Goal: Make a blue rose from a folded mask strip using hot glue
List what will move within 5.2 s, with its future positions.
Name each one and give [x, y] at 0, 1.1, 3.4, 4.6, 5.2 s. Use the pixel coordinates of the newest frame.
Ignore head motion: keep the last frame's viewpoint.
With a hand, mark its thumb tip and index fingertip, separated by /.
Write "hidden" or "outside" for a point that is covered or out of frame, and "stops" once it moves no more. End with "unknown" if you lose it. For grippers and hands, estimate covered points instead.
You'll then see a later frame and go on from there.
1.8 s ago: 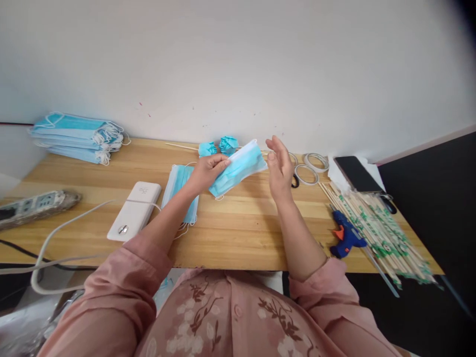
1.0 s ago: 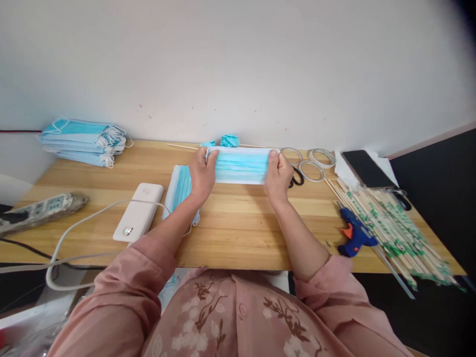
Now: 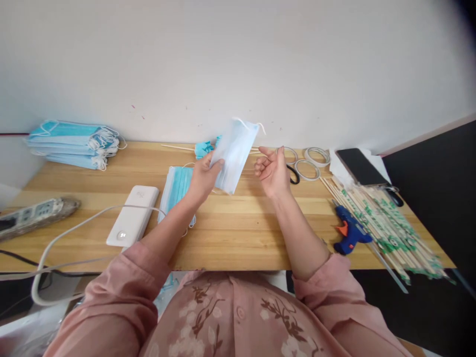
blue and white face mask: [235, 155] [236, 183] [231, 190] [224, 178] [222, 180]
black scissors: [292, 174] [292, 174] [292, 174] hidden [276, 176]
left hand: [223, 162]/[228, 155] [240, 190]/[239, 179] [226, 169]/[221, 168] [234, 172]/[228, 172] [230, 173]/[224, 172]
right hand: [281, 142]/[259, 151] [254, 157]/[257, 144] [243, 179]/[233, 165] [266, 164]/[265, 164] [277, 181]/[278, 173]

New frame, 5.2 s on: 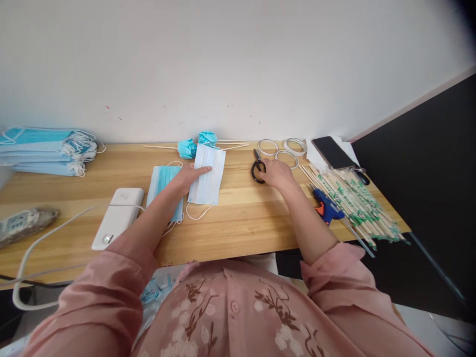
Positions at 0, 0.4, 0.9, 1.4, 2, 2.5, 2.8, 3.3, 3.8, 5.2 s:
blue and white face mask: [207, 176] [204, 176] [205, 176] [204, 175] [202, 175] [203, 176] [202, 175] [199, 179] [218, 211] [204, 212]
black scissors: [259, 168] [258, 171] [258, 171] [258, 171] [258, 171] [254, 171] [255, 171] [264, 155] [251, 156] [223, 179]
pair of thin white tape rolls: [277, 154] [267, 147] [280, 156] [281, 203] [294, 205] stops
left hand: [214, 168]/[209, 168] [209, 166]/[207, 166] [209, 168]/[207, 167] [209, 168]/[207, 167] [206, 166]/[205, 165] [206, 167]/[205, 166] [205, 166]/[204, 165] [201, 170]/[201, 169] [226, 210]/[222, 211] [212, 212]/[207, 213]
right hand: [261, 172]/[261, 164] [269, 154]/[268, 155] [283, 163]/[285, 163] [290, 215]/[290, 215] [279, 182]/[283, 185] [254, 172]/[254, 169] [252, 165]/[260, 166] [260, 155]/[259, 148] [245, 152]/[238, 145] [196, 154]/[182, 154]

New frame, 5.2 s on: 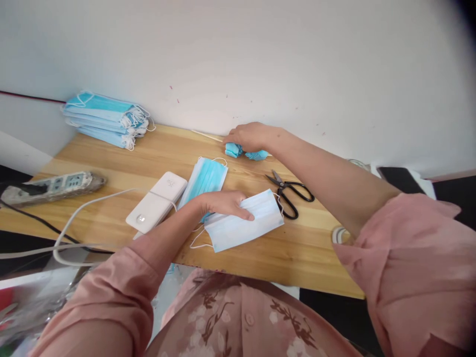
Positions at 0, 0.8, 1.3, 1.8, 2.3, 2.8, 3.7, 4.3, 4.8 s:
large blue mask rose on a stick: hidden [259, 139] [266, 133] [271, 123] [252, 124] [258, 138] [265, 131] [254, 118] [264, 112]
right hand: [240, 152]/[226, 149] [261, 149]/[253, 131] [272, 145]/[258, 127] [265, 142]/[256, 112] [247, 135]/[251, 112] [255, 146]/[258, 130] [261, 140]/[266, 118] [248, 126]/[265, 89] [260, 118]/[265, 96]

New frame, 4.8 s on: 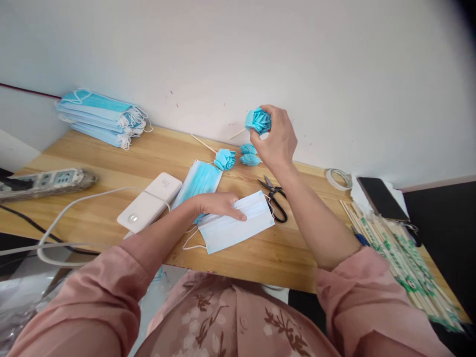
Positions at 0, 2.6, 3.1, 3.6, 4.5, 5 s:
large blue mask rose on a stick: [258, 121] [250, 118] [231, 116] [231, 116] [225, 104] [286, 120]
left hand: [247, 225]/[241, 222] [249, 225]/[242, 221] [248, 227]/[241, 222] [248, 229]/[241, 223] [247, 226]/[237, 223] [251, 183]/[249, 171]
right hand: [254, 126]/[259, 107] [240, 135]/[241, 136] [259, 142]/[252, 136] [260, 151]/[252, 148] [228, 128]/[224, 131] [258, 132]/[251, 133]

